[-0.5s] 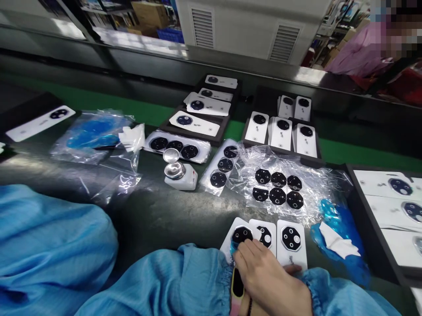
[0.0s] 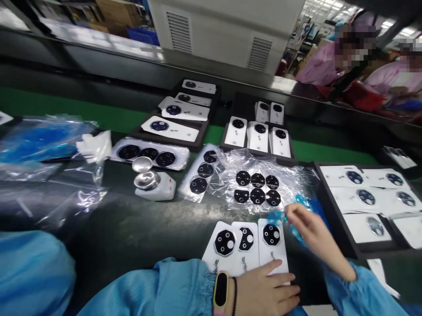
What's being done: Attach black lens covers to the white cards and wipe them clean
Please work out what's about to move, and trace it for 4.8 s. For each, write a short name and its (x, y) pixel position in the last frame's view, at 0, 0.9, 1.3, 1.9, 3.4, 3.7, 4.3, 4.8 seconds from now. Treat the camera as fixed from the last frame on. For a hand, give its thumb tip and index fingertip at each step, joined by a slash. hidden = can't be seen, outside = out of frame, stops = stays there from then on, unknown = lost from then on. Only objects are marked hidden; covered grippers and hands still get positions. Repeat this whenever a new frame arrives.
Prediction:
white card with camera ring: (220, 253) (214, 254) (212, 255) (208, 246) stops
white card with camera ring: (272, 254) (272, 254) (272, 254) (280, 257) (232, 245) (232, 245) (232, 245) (263, 248)
white wiping cloth: (313, 231) (313, 231) (309, 225) (323, 266) (148, 175) (145, 179) (147, 179) (275, 215)
blue protective film piece: (276, 217) (308, 204) (308, 204) (308, 204) hidden hidden hidden hidden
right hand: (288, 209)/(290, 219) (330, 216)/(318, 215) (319, 235)/(306, 234) (314, 244)/(309, 248) (133, 175)/(133, 184) (130, 178)/(129, 188) (136, 177)/(132, 187) (261, 208)/(260, 213)

